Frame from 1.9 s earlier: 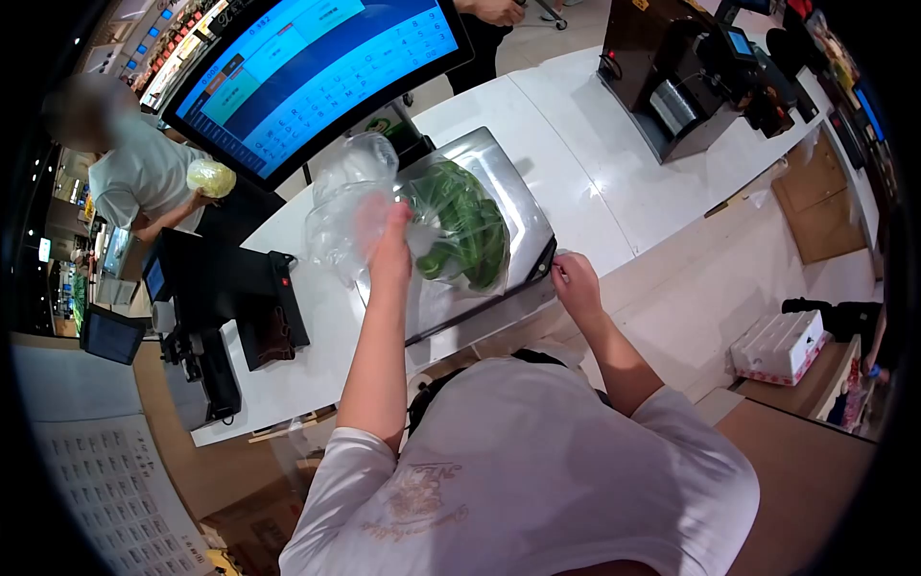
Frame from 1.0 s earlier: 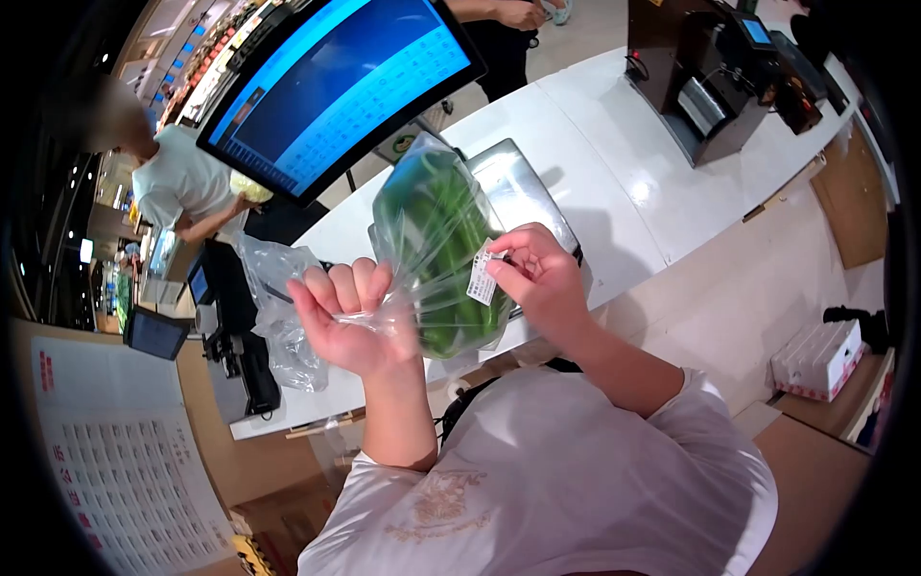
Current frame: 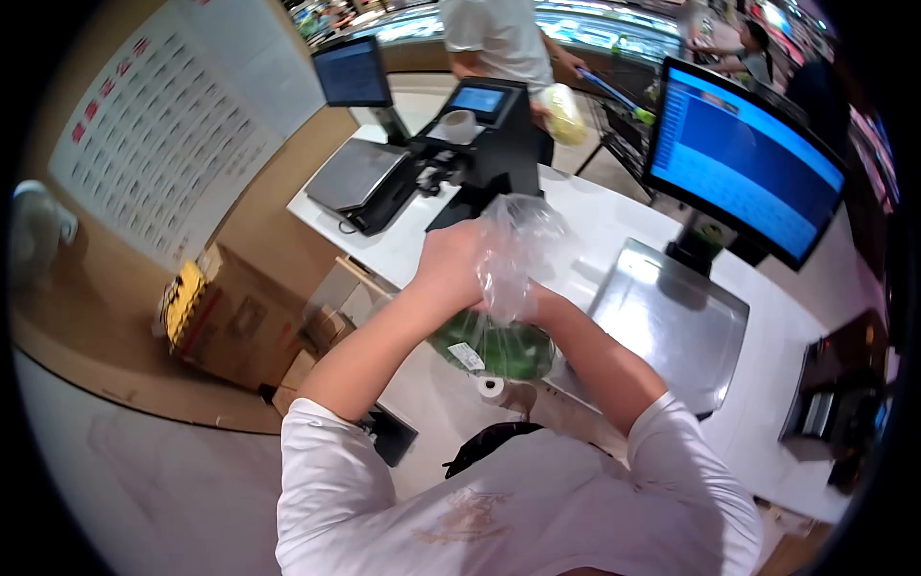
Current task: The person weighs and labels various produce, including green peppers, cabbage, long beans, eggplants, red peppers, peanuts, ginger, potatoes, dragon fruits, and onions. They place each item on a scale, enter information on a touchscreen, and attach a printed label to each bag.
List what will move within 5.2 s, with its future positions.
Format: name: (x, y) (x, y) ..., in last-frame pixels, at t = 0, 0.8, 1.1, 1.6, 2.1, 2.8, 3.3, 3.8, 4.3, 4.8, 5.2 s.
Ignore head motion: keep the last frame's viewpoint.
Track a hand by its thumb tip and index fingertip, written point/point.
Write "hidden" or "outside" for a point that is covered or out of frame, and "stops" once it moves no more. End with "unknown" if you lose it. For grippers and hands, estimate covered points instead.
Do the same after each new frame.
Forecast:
clear bag of green peppers: (492, 340) (425, 225) (420, 223) (483, 232) (775, 301) (777, 322) (796, 322) (796, 322) (796, 322) (796, 322) hidden
plastic-wrapped napa cabbage: (563, 114) (563, 114) (563, 114) (563, 114) (589, 190) (648, 302) (674, 327) stops
left hand: (506, 265)/(502, 253) (425, 167)/(418, 170) (419, 167)/(416, 169) (521, 226)/(541, 199) (556, 187)/(578, 194) (623, 295)/(625, 277) (647, 317)/(652, 296) (661, 325)/(664, 285) (646, 330)/(651, 307) (669, 368)/(688, 356) (663, 379)/(679, 367)
right hand: (474, 311)/(460, 281) (438, 201)/(448, 200) (435, 201)/(441, 201) (524, 236)/(524, 222) (816, 336)/(811, 360) (787, 335)/(785, 354) (761, 381)/(783, 395) (718, 211)/(722, 191) (748, 337)/(756, 328) (696, 438)/(706, 433) (694, 428)/(697, 426)

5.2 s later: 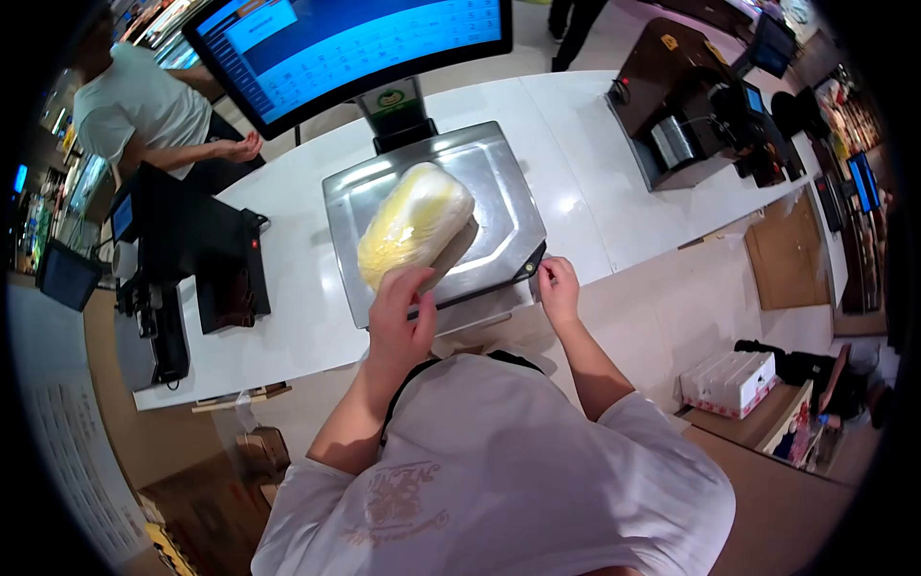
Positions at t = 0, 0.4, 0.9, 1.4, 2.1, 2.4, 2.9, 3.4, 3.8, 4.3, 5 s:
plastic-wrapped napa cabbage: (416, 226) (416, 226) (416, 226) (406, 224) (227, 224) (216, 193) (210, 190) (198, 174) (172, 52) hidden hidden
white printed price label: hidden (554, 271) (413, 221) (409, 225) (297, 195) (258, 186) (207, 175) hidden hidden hidden hidden
left hand: (427, 295)/(429, 272) (399, 291)/(395, 270) (424, 283)/(406, 241) (411, 277)/(373, 223) (225, 247)/(217, 234) (245, 199)/(211, 205) (241, 196)/(203, 203) (235, 188)/(212, 201) (357, 302)/(358, 288) (398, 312)/(411, 306) (385, 318)/(404, 310)
right hand: (542, 268)/(544, 264) (564, 261)/(563, 261) (420, 229)/(425, 222) (427, 194)/(451, 162) (235, 197)/(266, 160) (239, 182)/(235, 198) (235, 165)/(234, 189) (228, 152)/(242, 164) (359, 270)/(359, 283) (425, 289)/(392, 331) (437, 294)/(388, 325)

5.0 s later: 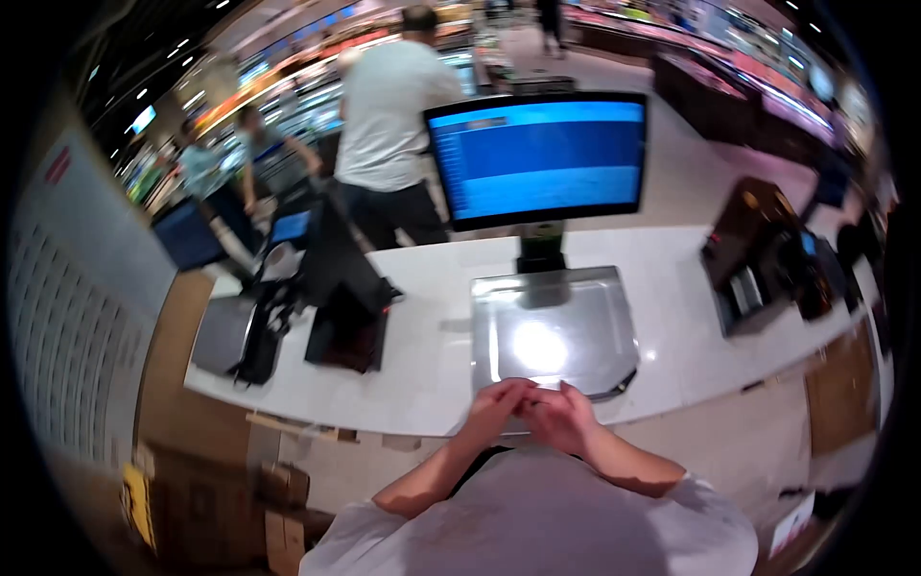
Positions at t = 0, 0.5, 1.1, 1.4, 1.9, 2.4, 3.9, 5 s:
left hand: (521, 389)/(534, 387) (507, 385)/(521, 383) (511, 382)/(521, 380) (517, 385)/(526, 380) (526, 387)/(535, 381) (534, 385)/(542, 381) (530, 362)/(532, 354) (451, 337)/(453, 330)
right hand: (563, 380)/(517, 397) (548, 376)/(503, 391) (545, 376)/(506, 383) (548, 376)/(507, 388) (555, 378)/(516, 389) (558, 379)/(523, 389) (561, 349)/(546, 346) (565, 357)/(553, 363)

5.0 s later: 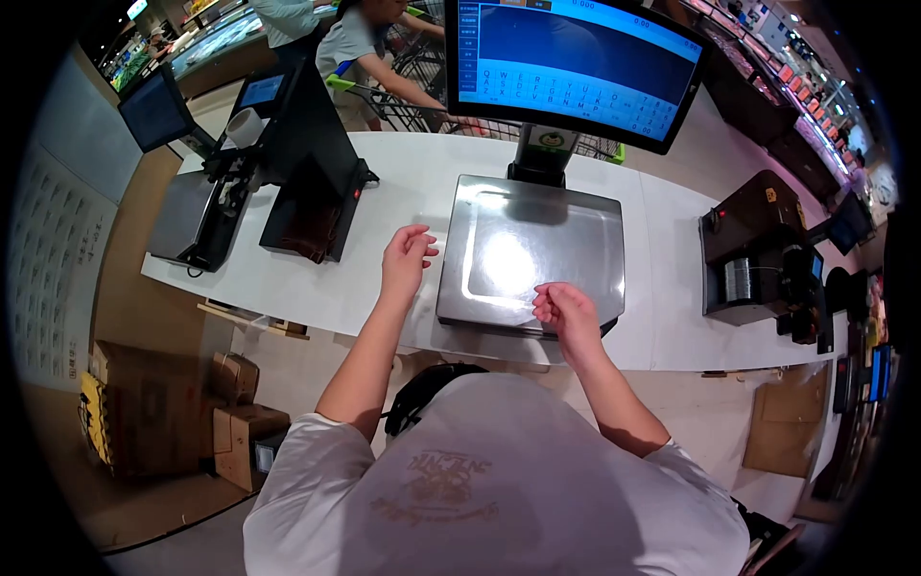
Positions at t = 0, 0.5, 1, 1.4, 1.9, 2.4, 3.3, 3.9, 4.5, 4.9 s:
clear bag of long beans: hidden (431, 49) (431, 49) (397, 130) (420, 219) (525, 250) stops
left hand: (424, 236)/(427, 228) (407, 190)/(392, 183) (402, 79)/(351, 79) (369, 96)/(374, 110) (422, 291)/(410, 290) (557, 342)/(547, 332) (485, 340)/(487, 294) (483, 348)/(494, 291) (481, 356)/(513, 313) (509, 333)/(510, 317)
right hand: (553, 288)/(538, 291) (535, 289)/(520, 293) (503, 300)/(491, 305) (516, 313)/(505, 316) (524, 227)/(471, 238) (569, 245)/(580, 227) (530, 101)/(526, 79) (642, 234)/(640, 213) (596, 344)/(628, 291) (565, 344)/(572, 320)

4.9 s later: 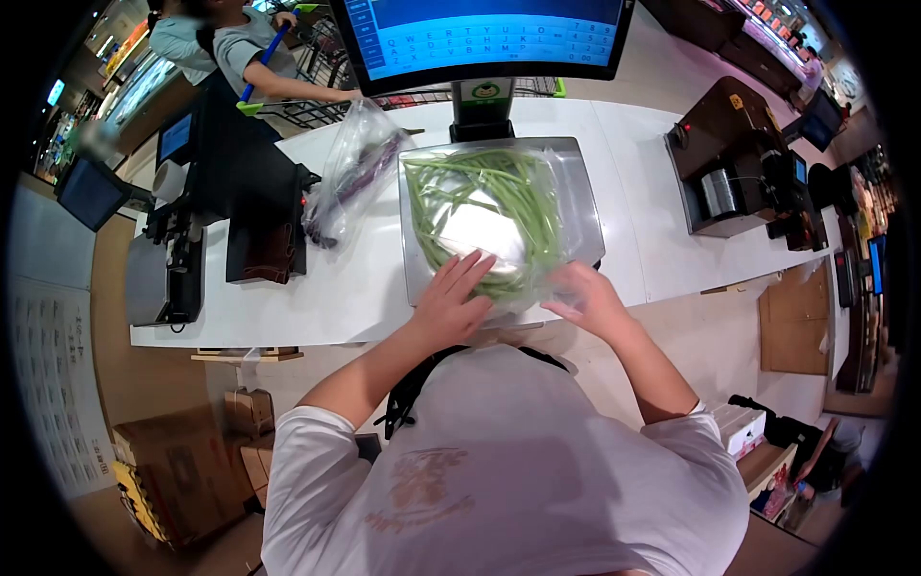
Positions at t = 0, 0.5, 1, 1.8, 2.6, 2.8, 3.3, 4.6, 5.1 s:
clear bag of long beans: (482, 223) (482, 225) (504, 184) (479, 178) (475, 216) (470, 218) (469, 330) (240, 288) (217, 314)
left hand: (486, 309)/(482, 293) (534, 250)/(526, 208) (477, 125)/(501, 158) (390, 59)/(422, 115) (367, 108)/(413, 187) (351, 123)/(401, 197) (479, 244)/(492, 240) (183, 240)/(177, 254) (168, 237)/(171, 253)
right hand: (548, 307)/(549, 280) (507, 224)/(489, 225) (620, 281)/(622, 273) (594, 287)/(595, 284) (520, 269)/(546, 214) (495, 275)/(538, 194) (455, 240)/(377, 192) (206, 259)/(214, 253) (195, 265)/(201, 263)

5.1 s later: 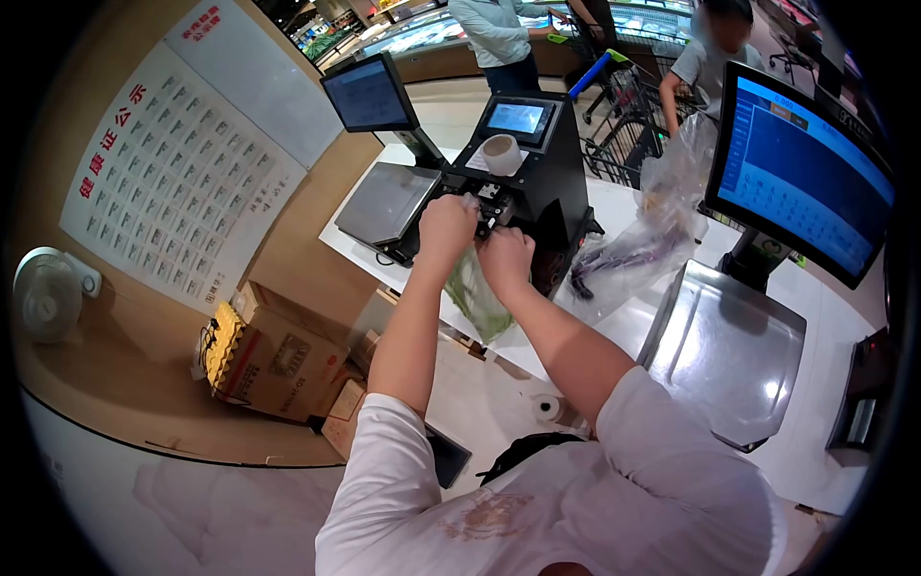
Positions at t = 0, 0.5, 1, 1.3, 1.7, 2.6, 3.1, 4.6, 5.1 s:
clear bag of long beans: (479, 295) (569, 292) (791, 351) (863, 392) (807, 328) (818, 323) (818, 323) hidden hidden
clear bag of purple eggplants: (629, 256) (629, 256) (647, 252) (637, 254) (632, 262) (724, 352) (735, 371) stops
left hand: (475, 201)/(465, 215) (556, 206)/(549, 207) (629, 263)/(612, 236) (626, 261)/(621, 256) (606, 245)/(611, 244) (713, 353)/(723, 339) (734, 418)/(756, 373) (800, 268)/(805, 245) (808, 346)/(819, 320)
right hand: (481, 240)/(487, 242) (554, 238)/(560, 228) (871, 364)/(864, 357) unknown

